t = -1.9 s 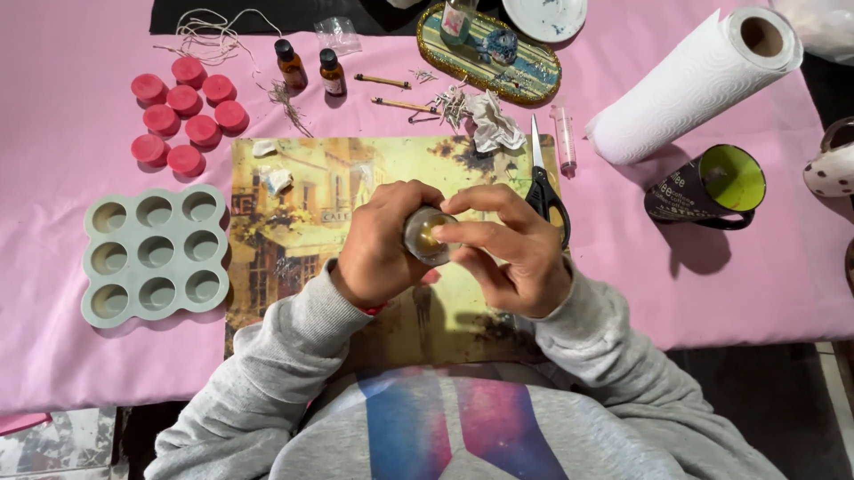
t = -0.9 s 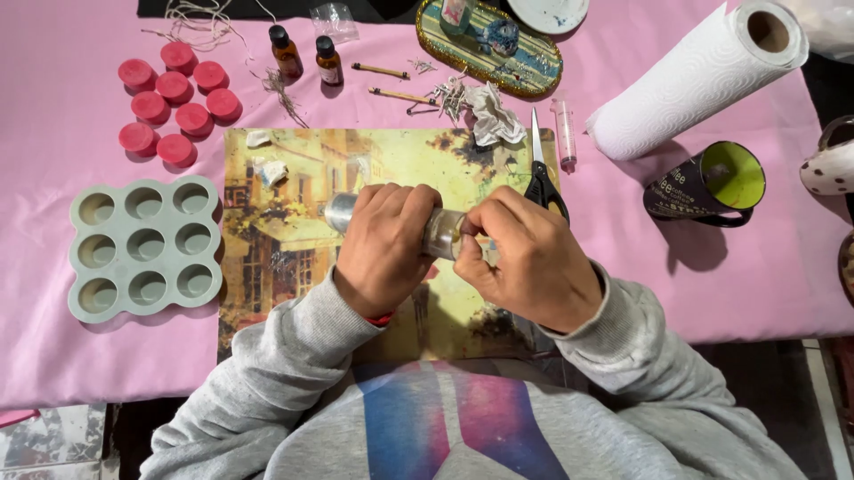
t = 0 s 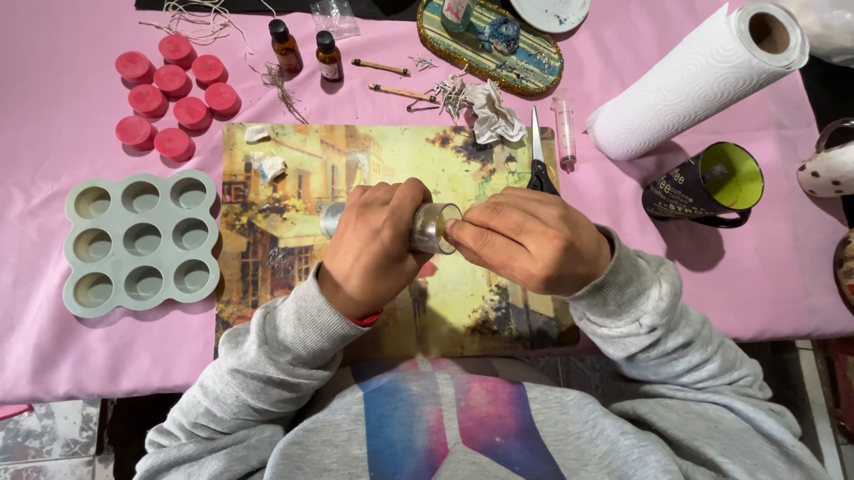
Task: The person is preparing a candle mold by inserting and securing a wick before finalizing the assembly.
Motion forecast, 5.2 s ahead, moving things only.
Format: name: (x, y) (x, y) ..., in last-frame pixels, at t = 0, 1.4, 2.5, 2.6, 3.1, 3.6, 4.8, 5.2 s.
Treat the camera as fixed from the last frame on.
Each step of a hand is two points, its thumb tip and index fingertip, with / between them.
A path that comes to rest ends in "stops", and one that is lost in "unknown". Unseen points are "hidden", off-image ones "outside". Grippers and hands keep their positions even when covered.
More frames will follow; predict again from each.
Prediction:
clear cylindrical candle mold with wax and wick: (392, 224) (386, 222) (419, 242) (419, 244) (418, 251) (418, 251) (414, 255) (411, 255)
left hand: (433, 254)/(424, 209) (425, 241)/(419, 209) (449, 271)/(443, 228) (451, 274)/(445, 231) (460, 274)/(454, 221) (411, 208)/(460, 204) (442, 282)/(455, 232) (443, 283)/(455, 236)
right hand: (457, 226)/(453, 227) (459, 222)/(461, 228) (454, 228)/(464, 231) (453, 231)/(462, 232) (462, 197)/(469, 213) (453, 174)/(452, 181) (458, 198)/(452, 203) (463, 199)/(461, 202)

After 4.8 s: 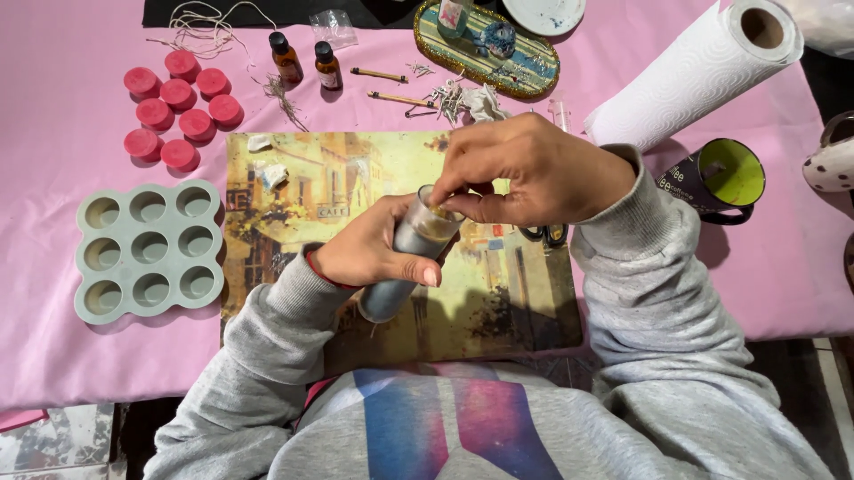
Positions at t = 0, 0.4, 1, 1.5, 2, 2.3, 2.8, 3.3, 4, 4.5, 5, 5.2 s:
clear cylindrical candle mold with wax and wick: (410, 256) (407, 256) (404, 263) (404, 262) (411, 255) (414, 261) (420, 266) (425, 268) (422, 270) (413, 260) (406, 260) (400, 254)
black-handled scissors: (543, 232) (543, 232) (543, 232) (543, 232) (535, 177) (539, 185) (510, 275) (497, 267) (495, 275) (526, 231) (519, 251) (519, 251)
left hand: (437, 282)/(450, 233) (438, 283)/(451, 236) (429, 286)/(450, 247) (429, 287)/(442, 251) (449, 296)/(430, 239) (451, 292)/(432, 235) (452, 312)/(440, 253) (459, 311)/(446, 251) (458, 316)/(441, 254) (449, 311)/(434, 256) (438, 307)/(440, 251) (430, 301)/(438, 243)
right hand: (449, 198)/(443, 203) (454, 199)/(452, 202) (457, 208)/(450, 217) (479, 173)/(459, 184) (527, 219)/(547, 204) (528, 210)/(549, 187) (494, 343)/(504, 256) (481, 325)/(488, 252) (474, 319)/(490, 272) (534, 270)/(554, 225) (466, 259)/(460, 249) (456, 235)/(449, 227)

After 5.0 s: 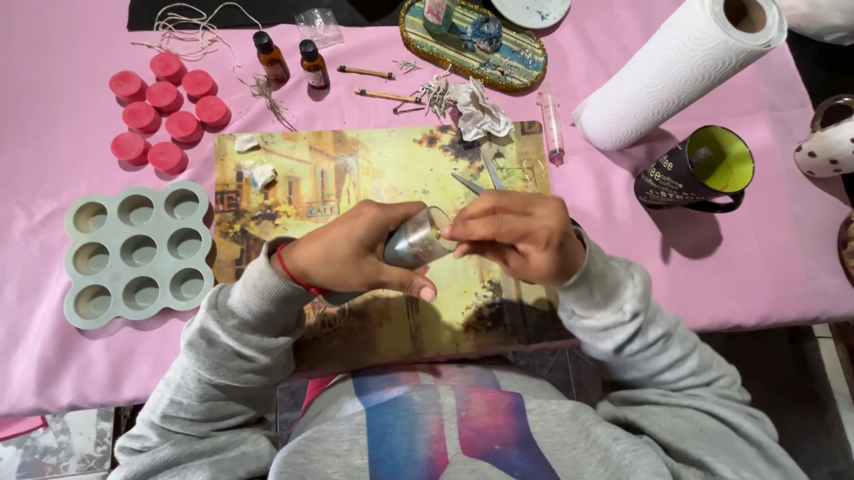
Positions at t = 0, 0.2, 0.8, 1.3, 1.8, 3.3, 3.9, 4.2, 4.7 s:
clear cylindrical candle mold with wax and wick: (394, 253) (388, 248) (382, 232) stops
left hand: (426, 300)/(428, 243) (418, 294)/(426, 236) (417, 274)/(417, 227) (412, 273)/(409, 230) (410, 274)/(408, 232) (415, 277)/(415, 233) (416, 274)/(411, 229) stops
right hand: (453, 250)/(447, 240) (442, 226)/(434, 218) (424, 198)/(430, 196) (454, 188)/(448, 188) (444, 193)/(432, 190) (418, 205)/(430, 211) (418, 204)/(430, 210) (418, 201)/(427, 205) (428, 191)/(428, 192)

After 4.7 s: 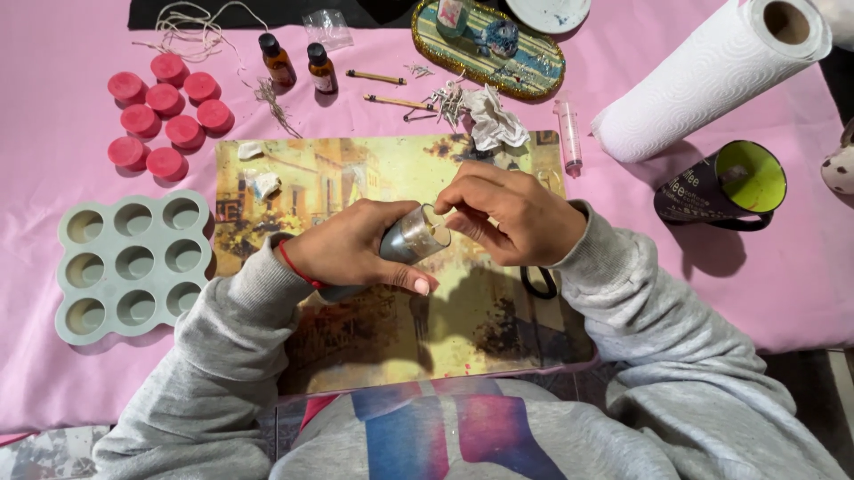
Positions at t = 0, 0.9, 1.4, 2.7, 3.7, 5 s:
clear cylindrical candle mold with wax and wick: (390, 249) (394, 248) (392, 247) (390, 188) (443, 211) (436, 188)
left hand: (427, 294)/(422, 246) (432, 289)/(418, 238) (436, 279)/(419, 238) (431, 200)/(411, 152) (391, 205)/(411, 138) (339, 118)/(404, 80)
right hand: (447, 212)/(445, 213) (437, 222)/(446, 231) (433, 211)/(434, 219) (424, 228)/(398, 186) (474, 189)/(446, 129) (486, 166)/(446, 134)

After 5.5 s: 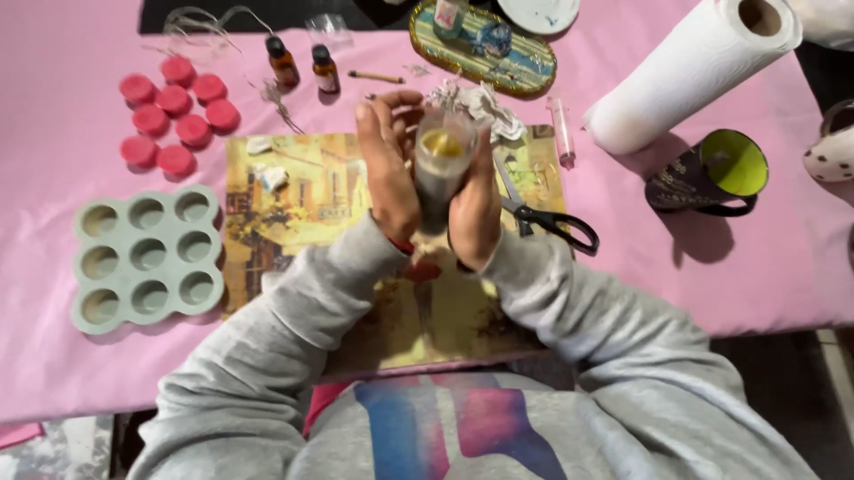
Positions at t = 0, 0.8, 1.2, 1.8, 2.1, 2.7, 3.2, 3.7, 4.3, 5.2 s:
clear cylindrical candle mold with wax and wick: (439, 171) (427, 180) (443, 198) (452, 193) (455, 175) (444, 134) (460, 136) (468, 161) (472, 163) (459, 143)
left hand: (365, 112)/(420, 95) (353, 118)/(390, 63) (384, 182)/(425, 112) (372, 136)/(451, 124) (379, 135)/(447, 92) (477, 147)/(428, 87) (467, 178)/(466, 163) (482, 216)/(486, 104) (481, 219)/(477, 111) (468, 210)/(457, 149)
right hand: (454, 162)/(482, 128) (509, 184)/(454, 113) (517, 151)/(469, 72) (508, 130)/(423, 167) (510, 120)/(436, 157) (544, 83)/(431, 96) (458, 119)/(449, 75) (431, 173)/(440, 150) (435, 184)/(440, 166) (526, 126)/(466, 68)

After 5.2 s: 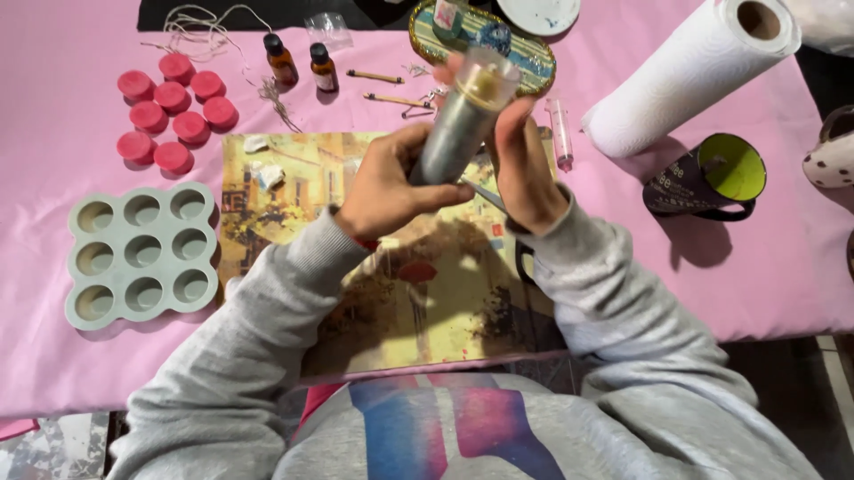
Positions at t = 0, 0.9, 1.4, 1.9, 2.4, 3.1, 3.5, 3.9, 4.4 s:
clear cylindrical candle mold with wax and wick: (456, 133) (370, 150) (367, 152) (370, 157) (361, 148) (371, 158) (374, 161) (385, 168) (352, 146)
left hand: (465, 202)/(454, 140) (415, 153)/(399, 143) (411, 152)/(394, 147) (419, 161)/(399, 152) (406, 151)/(390, 139) (422, 160)/(404, 151) (430, 165)/(408, 156) (434, 176)/(415, 167) (386, 141)/(376, 130)
right hand: (522, 114)/(462, 55) (417, 221)/(417, 223) (415, 219)/(414, 222) (417, 217)/(414, 223) (424, 217)/(419, 214) (416, 219)/(412, 216) (415, 217)/(409, 211) (414, 221)/(408, 213) (426, 212)/(420, 206)

